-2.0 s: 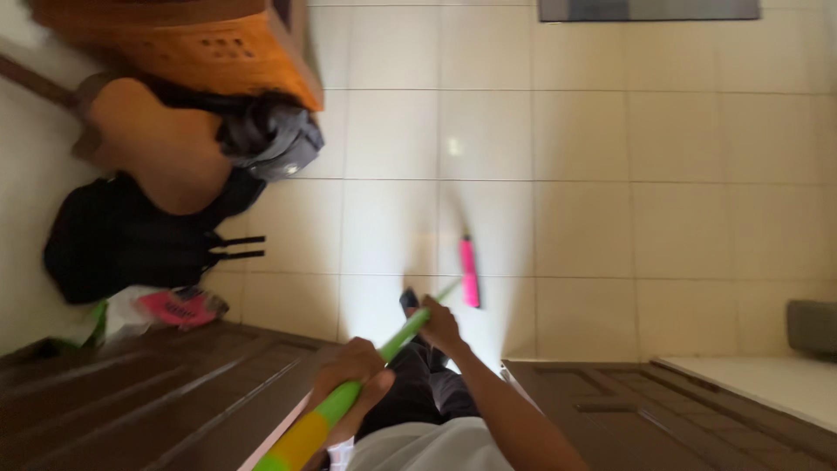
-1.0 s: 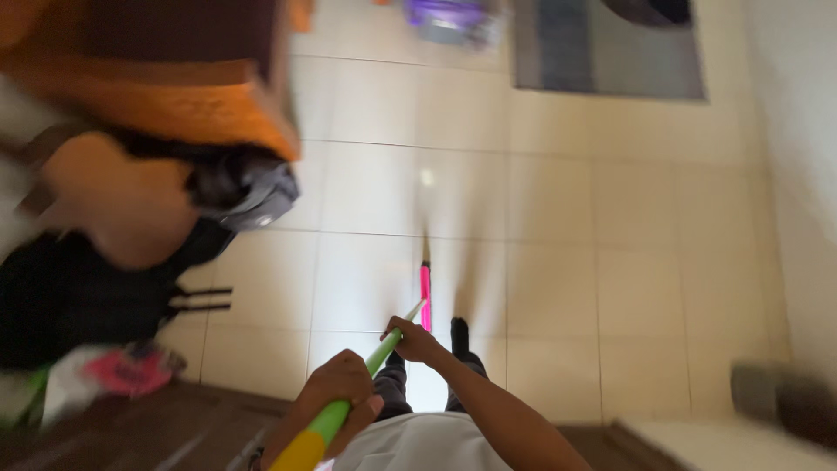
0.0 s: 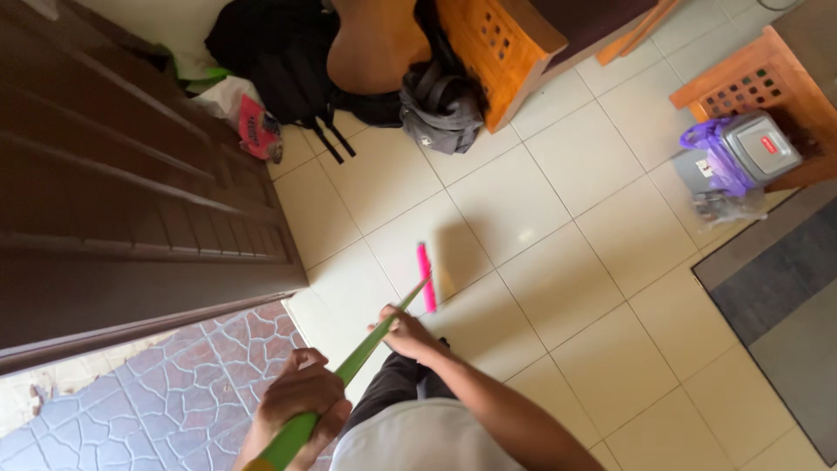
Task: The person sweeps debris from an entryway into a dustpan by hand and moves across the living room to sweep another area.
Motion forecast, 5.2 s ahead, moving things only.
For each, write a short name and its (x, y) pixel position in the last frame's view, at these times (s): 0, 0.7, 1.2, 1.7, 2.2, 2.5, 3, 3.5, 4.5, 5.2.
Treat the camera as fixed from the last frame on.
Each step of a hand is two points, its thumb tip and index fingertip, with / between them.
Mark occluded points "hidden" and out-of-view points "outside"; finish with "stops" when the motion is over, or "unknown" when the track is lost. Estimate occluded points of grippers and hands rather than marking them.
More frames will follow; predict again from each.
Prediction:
green-handled broom with pink head: (391, 318) (413, 289) (493, 259) (396, 362) (381, 352) (314, 413) (306, 435) (297, 430) (229, 386) (144, 436)
left hand: (350, 405)/(333, 416) (387, 348)/(381, 352) (504, 335)/(494, 336) (431, 446)/(421, 468) (353, 462)/(359, 469) outside outside outside outside outside
right hand: (372, 327)/(386, 327) (392, 295)/(405, 294) (477, 265)/(485, 258) (393, 366)/(403, 356) (398, 342)/(402, 333) (339, 398)/(343, 389) (341, 419)/(340, 406) (328, 410)/(328, 398) (277, 359)/(279, 352) (199, 406)/(213, 394)

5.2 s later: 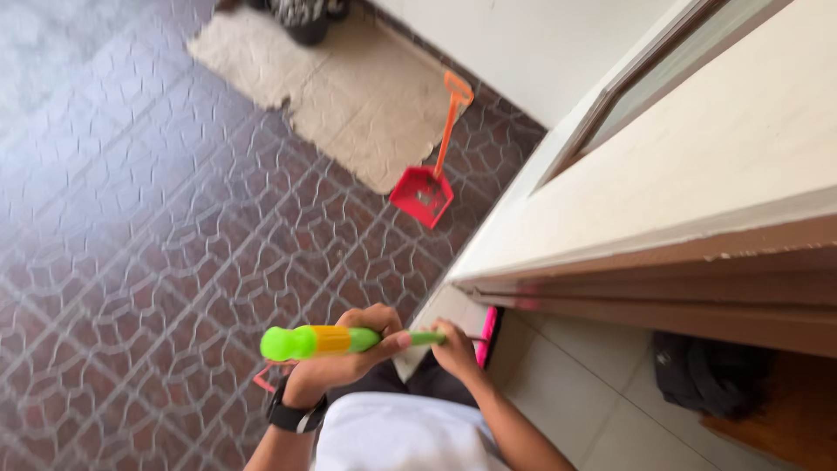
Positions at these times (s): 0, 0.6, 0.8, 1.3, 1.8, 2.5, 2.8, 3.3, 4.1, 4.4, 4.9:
green-handled broom with pink head: (435, 338) (455, 259) (460, 263) (494, 318) (504, 362) (525, 391) (547, 416) outside outside outside outside
red dustpan with orange handle: (424, 194) (424, 194) (424, 194) (424, 196) (403, 242) (392, 277) (392, 275) (399, 282) stops
left hand: (409, 340)/(386, 348) (413, 139)/(424, 121) (447, 106)/(456, 83) (447, 148)/(444, 146) (394, 188)/(395, 189) (389, 241)/(387, 242) (379, 241)/(376, 228) (541, 469)/(583, 444) outside outside outside
right hand: (425, 330)/(435, 334) (442, 249)/(444, 265) (450, 243)/(453, 255) (483, 290)/(479, 315) (508, 354)/(501, 368) (535, 382)/(525, 397) (555, 404)/(545, 423) outside outside outside outside

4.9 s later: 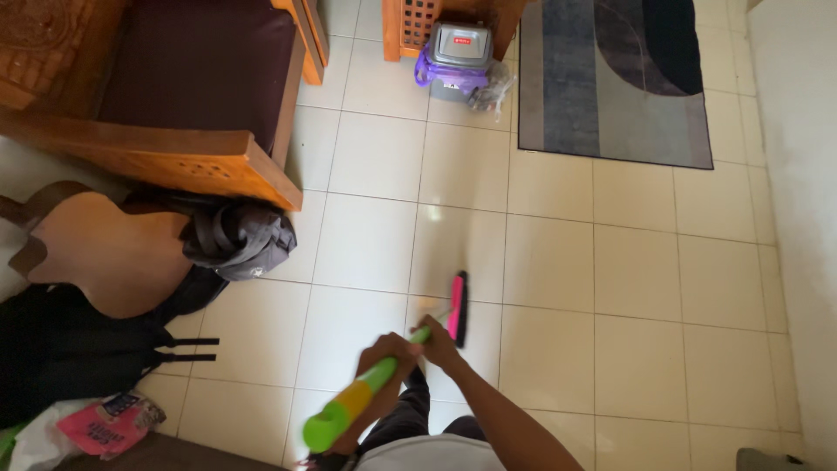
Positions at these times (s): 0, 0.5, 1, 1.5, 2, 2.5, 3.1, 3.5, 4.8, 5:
green-handled broom with pink head: (424, 334) (507, 262) (498, 214) (561, 160) (492, 92) (551, 67) (558, 41) (520, 63) (439, 42) (422, 57)
left hand: (408, 346)/(404, 352) (479, 289)/(480, 289) (530, 206)/(519, 214) (562, 149)/(558, 153) (528, 39)/(505, 49) (560, 49)/(554, 43) outside (559, 20)/(555, 30) (468, 13)/(462, 12) (453, 7)/(448, 20)
right hand: (407, 340)/(418, 329) (500, 277)/(498, 258) (464, 241)/(468, 233) (535, 194)/(537, 180) (463, 144)/(470, 144) (525, 102)/(530, 94) (528, 100)/(529, 95) (497, 110)/(495, 109) (429, 95)/(424, 82) (415, 113)/(414, 110)

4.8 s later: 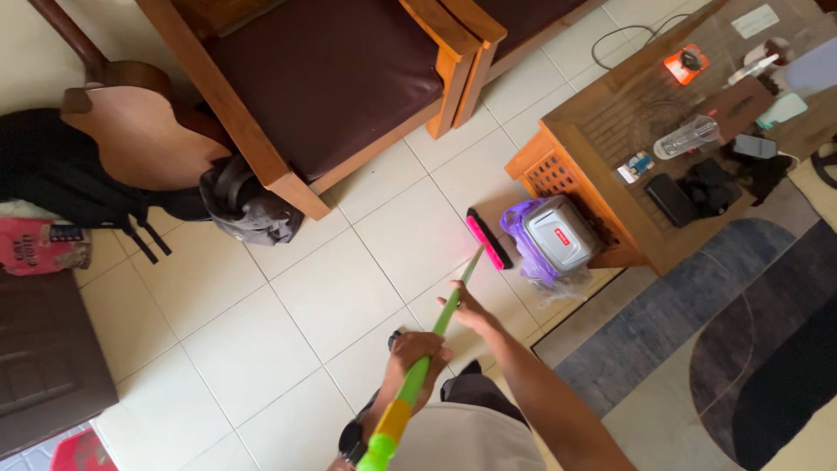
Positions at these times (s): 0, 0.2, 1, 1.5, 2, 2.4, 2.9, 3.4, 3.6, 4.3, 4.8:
green-handled broom with pink head: (455, 296) (414, 306) (456, 246) (499, 169) (423, 152) (387, 159) (400, 150) (390, 154) (442, 115) (547, 14) outside
left hand: (448, 355)/(442, 351) (411, 364)/(393, 371) (471, 284)/(461, 293) (524, 195)/(522, 198) (458, 146)/(446, 159) (410, 167)/(404, 180) (412, 178)/(402, 186) (430, 134)/(411, 146) (469, 94)/(451, 103) outside outside
right hand: (432, 299)/(446, 279) (395, 311)/(403, 302) (431, 262)/(440, 260) (475, 190)/(480, 189) (403, 190)/(415, 190) (382, 193)/(388, 189) (399, 187)/(408, 184) (381, 204)/(390, 200) (421, 163)/(429, 165) (502, 68)/(507, 76) (530, 20)/(537, 20)

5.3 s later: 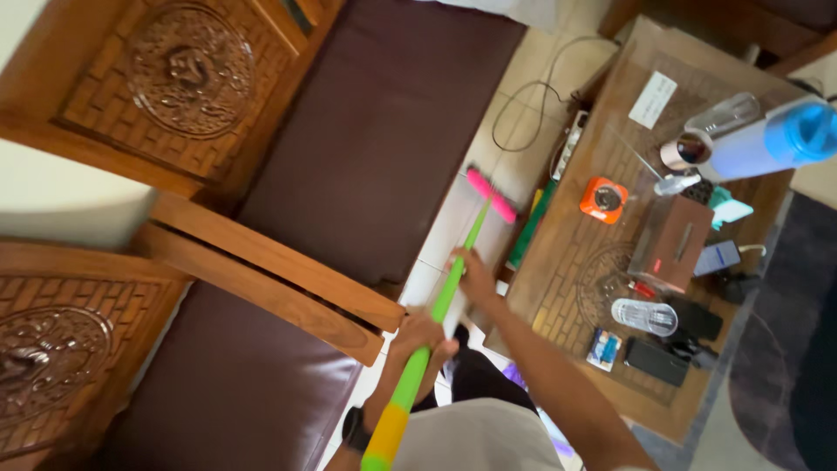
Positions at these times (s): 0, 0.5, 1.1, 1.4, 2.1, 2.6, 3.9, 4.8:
green-handled broom with pink head: (459, 264) (453, 257) (525, 132) (547, 110) (523, 129) (524, 139) (501, 241) (453, 316)
thin black cable: (534, 107) (534, 107) (534, 107) (552, 20) (556, 31) (556, 31) (534, 106) (531, 91)
left hand: (458, 343)/(438, 354) (455, 304)/(423, 319) (542, 173)/(529, 167) (575, 140)/(559, 131) (574, 131)/(541, 138) (558, 145)/(541, 142) (510, 318)/(495, 319) (461, 418)/(447, 424)
right hand: (447, 265)/(453, 254) (437, 261)/(445, 260) (509, 156)/(513, 148) (532, 138)/(531, 125) (503, 172)/(503, 163) (508, 171)/(507, 158) (487, 240)/(487, 228) (445, 307)/(447, 293)

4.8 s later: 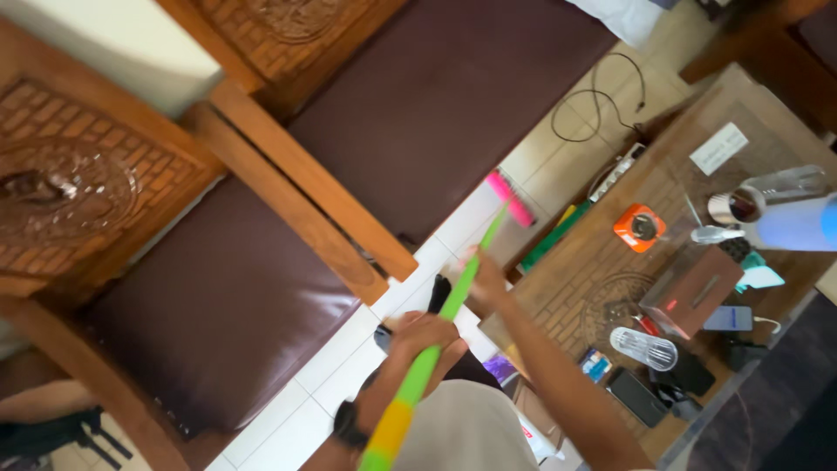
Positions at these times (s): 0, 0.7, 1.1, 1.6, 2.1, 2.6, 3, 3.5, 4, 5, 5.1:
green-handled broom with pink head: (473, 266) (400, 369) (439, 371) (398, 443) (385, 469) outside outside outside outside outside outside
left hand: (467, 342)/(452, 341) outside outside outside outside outside outside outside outside outside outside
right hand: (459, 266)/(465, 254) (404, 348)/(409, 337) (432, 344)/(440, 335) (393, 410)/(404, 404) (391, 425)/(394, 422) outside/(406, 469) outside outside outside outside outside

